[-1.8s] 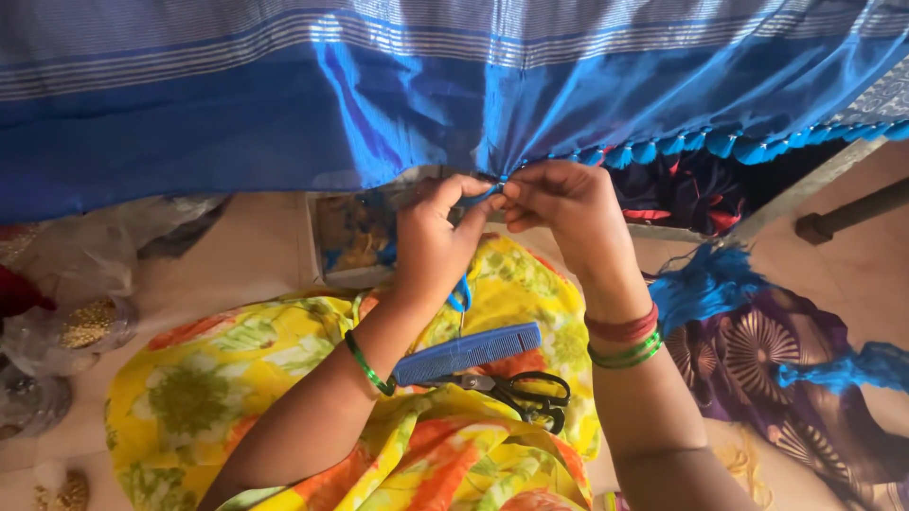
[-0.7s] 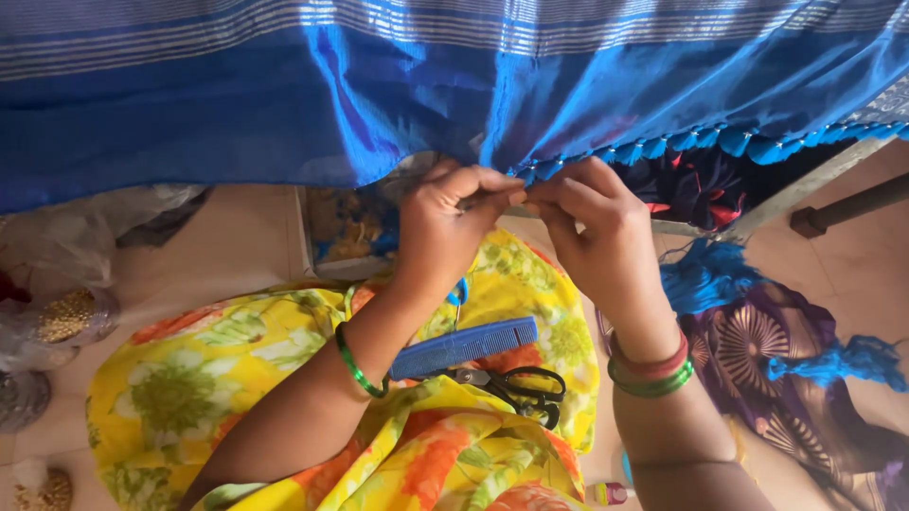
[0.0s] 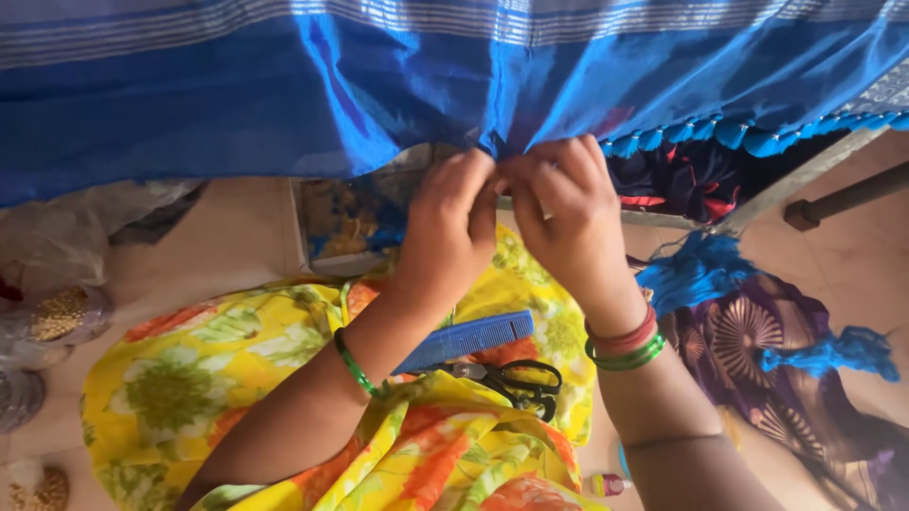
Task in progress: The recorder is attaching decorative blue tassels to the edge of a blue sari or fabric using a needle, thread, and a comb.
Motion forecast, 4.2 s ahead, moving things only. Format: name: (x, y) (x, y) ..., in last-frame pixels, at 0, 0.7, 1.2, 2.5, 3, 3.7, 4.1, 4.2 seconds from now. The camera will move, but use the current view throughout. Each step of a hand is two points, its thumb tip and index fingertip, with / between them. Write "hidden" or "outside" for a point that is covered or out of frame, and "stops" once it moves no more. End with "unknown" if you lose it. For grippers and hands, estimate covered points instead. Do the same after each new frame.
long blue silk thread strand: hidden hidden (464, 266) (465, 269) (463, 276) (459, 286) (500, 220) (497, 220)
left hand: (498, 180)/(491, 178) (505, 218)/(504, 210) (499, 181)/(523, 147) (513, 197)/(510, 190) (505, 192)/(493, 185) (523, 198)/(516, 188) (500, 172)/(489, 177) (490, 170)/(483, 176)
right hand: (525, 180)/(510, 168) (527, 183)/(529, 178) (541, 198)/(535, 185) (532, 177)/(529, 155) (526, 188)/(517, 176) (546, 196)/(557, 177) (558, 190)/(573, 189) (554, 195)/(567, 193)

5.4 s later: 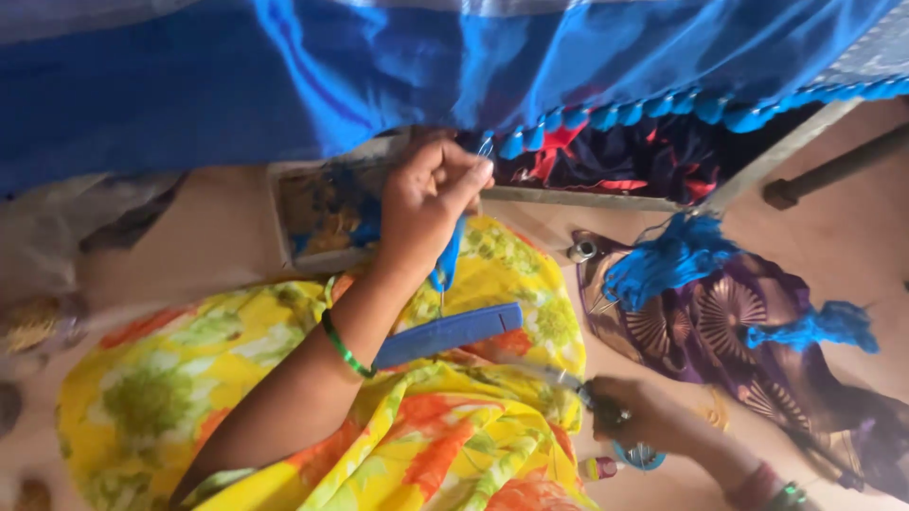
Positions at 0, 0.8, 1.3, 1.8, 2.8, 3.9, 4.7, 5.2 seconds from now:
black-handled scissors: (575, 386) (571, 261) (570, 261) (583, 275) (579, 202) (525, 371) (523, 387) (523, 387)
long blue silk thread strand: (447, 258) (430, 254) (432, 260) (434, 262) (433, 262) (410, 246) (435, 250) (456, 237)
blue sari with silver stripes: (454, 64) (418, 60) (416, 64) (422, 71) (421, 75) (405, 97) (441, 80) (457, 102)
left hand: (481, 171)/(476, 173) (438, 175)/(432, 180) (412, 163)/(417, 153) (419, 161)/(424, 155) (453, 178)/(466, 178) (392, 173)/(401, 171) (478, 171)/(469, 158) (456, 179)/(481, 191)
right hand: (603, 431)/(586, 404) (601, 331)/(607, 317) (626, 319)/(608, 311) (611, 330)/(611, 312) (607, 273)/(631, 221) (550, 392)/(527, 360) (471, 266)/(460, 258) (510, 209)/(504, 208)

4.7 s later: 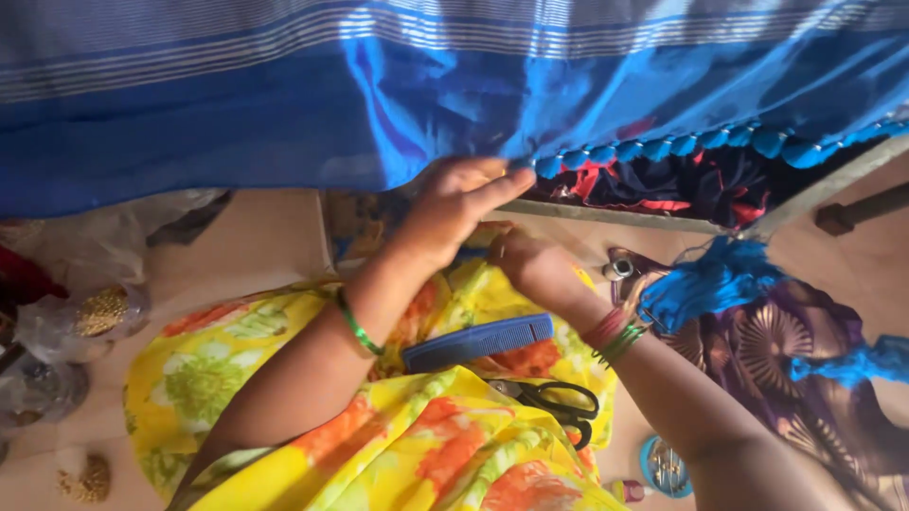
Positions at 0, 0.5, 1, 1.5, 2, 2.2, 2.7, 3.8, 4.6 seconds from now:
long blue silk thread strand: (469, 251) (488, 239) (495, 253) (491, 254) (495, 256) (497, 254) (480, 248) (524, 208) (521, 186)
large metal needle: hidden hidden hidden (527, 221) (519, 214) (526, 199) (489, 192) (540, 184) hidden
blue sari with silver stripes: (483, 85) (497, 107) (507, 118) (507, 122) (506, 123) (506, 123) (505, 117) (495, 96) (488, 92)
left hand: (514, 175)/(506, 162) (489, 182)/(514, 195) (512, 218)/(520, 216) (504, 219)/(510, 217) (513, 220)/(516, 203) (514, 213)/(526, 212) (475, 197)/(471, 229) (497, 186)/(517, 210) (510, 157)/(534, 161)
right hand: (502, 270)/(492, 261) (544, 215)/(539, 213) (541, 228)/(533, 228) (535, 230)/(528, 231) (529, 229)/(526, 229) (529, 226)/(538, 215) (636, 176)/(568, 159) (552, 174)/(565, 171) (605, 80)/(612, 82)

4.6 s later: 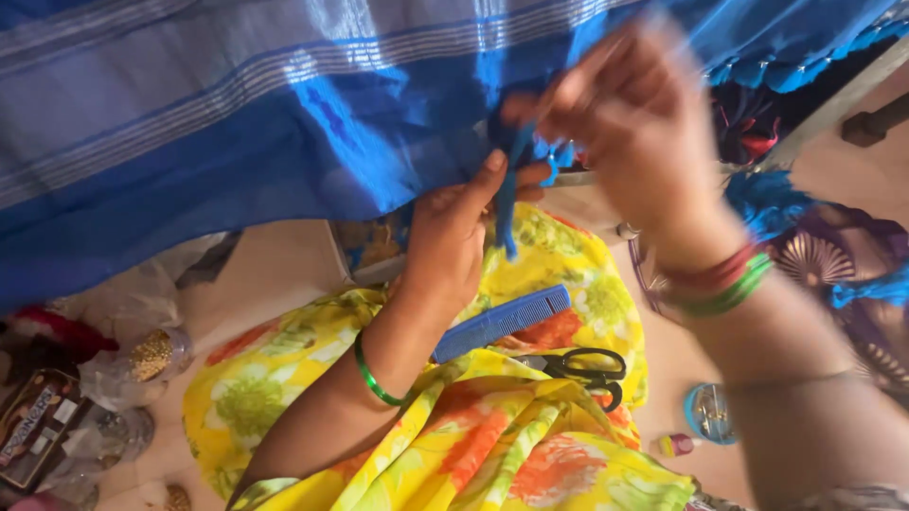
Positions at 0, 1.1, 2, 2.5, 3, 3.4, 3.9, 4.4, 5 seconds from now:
black-handled scissors: (565, 369) (565, 369) (565, 369) (565, 369) (565, 369) (565, 369) (614, 384) (624, 236) (636, 237)
long blue silk thread strand: (508, 192) (561, 268) (471, 247) (488, 229) (471, 239) hidden hidden hidden hidden
blue sari with silver stripes: (462, 92) (468, 99) (439, 86) (446, 82) (431, 89) (413, 87) (409, 75) (410, 70) (422, 68)
left hand: (495, 158)/(521, 157) (491, 204)/(503, 187) (461, 174)/(461, 178) (467, 170)/(469, 166) (457, 138)/(472, 156) (458, 152)/(465, 159) (448, 166)/(445, 159) stops
right hand: (584, 67)/(593, 66) (704, 383)/(692, 371) (499, 174)/(486, 177) (509, 171)/(496, 171) (491, 171)/(479, 164) (553, 337)/(548, 332) (651, 413)/(636, 392) (642, 323)/(669, 275) (674, 299)/(675, 246)

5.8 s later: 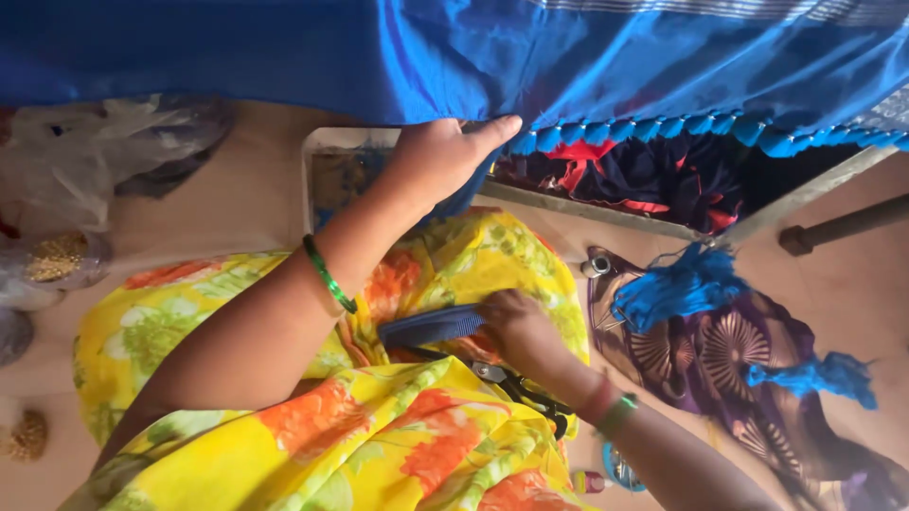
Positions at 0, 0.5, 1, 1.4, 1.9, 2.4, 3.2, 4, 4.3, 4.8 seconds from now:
blue plastic comb: (443, 325) (534, 255) (603, 179) (578, 190) (580, 246) (693, 222) (611, 182) (443, 300) (440, 292) (440, 292)
long blue silk thread strand: (466, 192) (481, 198) (481, 224) (476, 199) (485, 191) (516, 205) (473, 226) (497, 221) (477, 246) (502, 268)
blue sari with silver stripes: (483, 60) (480, 63) (474, 67) (476, 44) (485, 35) (536, 54) (495, 73) (498, 114) (455, 94) (453, 63)
left hand: (524, 123)/(507, 128) (520, 136)/(524, 161) (520, 142)/(523, 166) (519, 138)/(521, 165) (526, 136)/(524, 166) (544, 156)/(542, 146) (510, 156)/(519, 181) (530, 158)/(537, 187) (500, 146)/(494, 160) (503, 139)/(501, 137)
right hand: (483, 334)/(479, 316) (552, 248)/(531, 236) (605, 181)/(581, 160) (601, 180)/(577, 161) (603, 241)/(587, 221) (622, 202)/(654, 202) (589, 212)/(563, 168) (453, 297)/(463, 247) (474, 338)/(468, 317) (505, 415)/(502, 405)

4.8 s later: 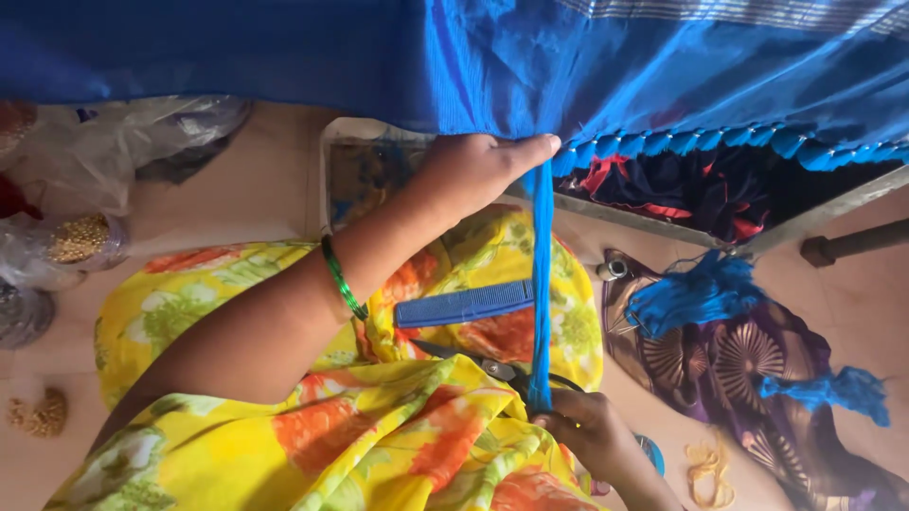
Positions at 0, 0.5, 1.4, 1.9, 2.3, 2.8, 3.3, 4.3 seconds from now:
blue plastic comb: (469, 305) (469, 305) (469, 305) (469, 305) (469, 305) (469, 305) (469, 305) (644, 220)
long blue silk thread strand: (543, 277) (544, 278) (526, 265) (531, 179) (510, 200) (523, 174) (499, 216) (510, 236)
blue sari with silver stripes: (504, 68) (499, 50) (556, 62) (522, 53) (527, 22) (520, 34) (530, 23) (555, 45)
left hand: (555, 148)/(549, 144) (531, 132)/(539, 137) (551, 168)/(571, 173) (529, 174)/(543, 181) (509, 134)/(521, 144) (532, 166)/(533, 162) (549, 138)/(547, 154) (565, 152)/(568, 171)
right hand: (539, 424)/(535, 413) (565, 431)/(558, 442) (525, 397)/(511, 384) (568, 155)/(535, 153) (546, 159)/(529, 160) (550, 142)/(538, 146) (540, 181)/(525, 180) (616, 227)/(608, 205)

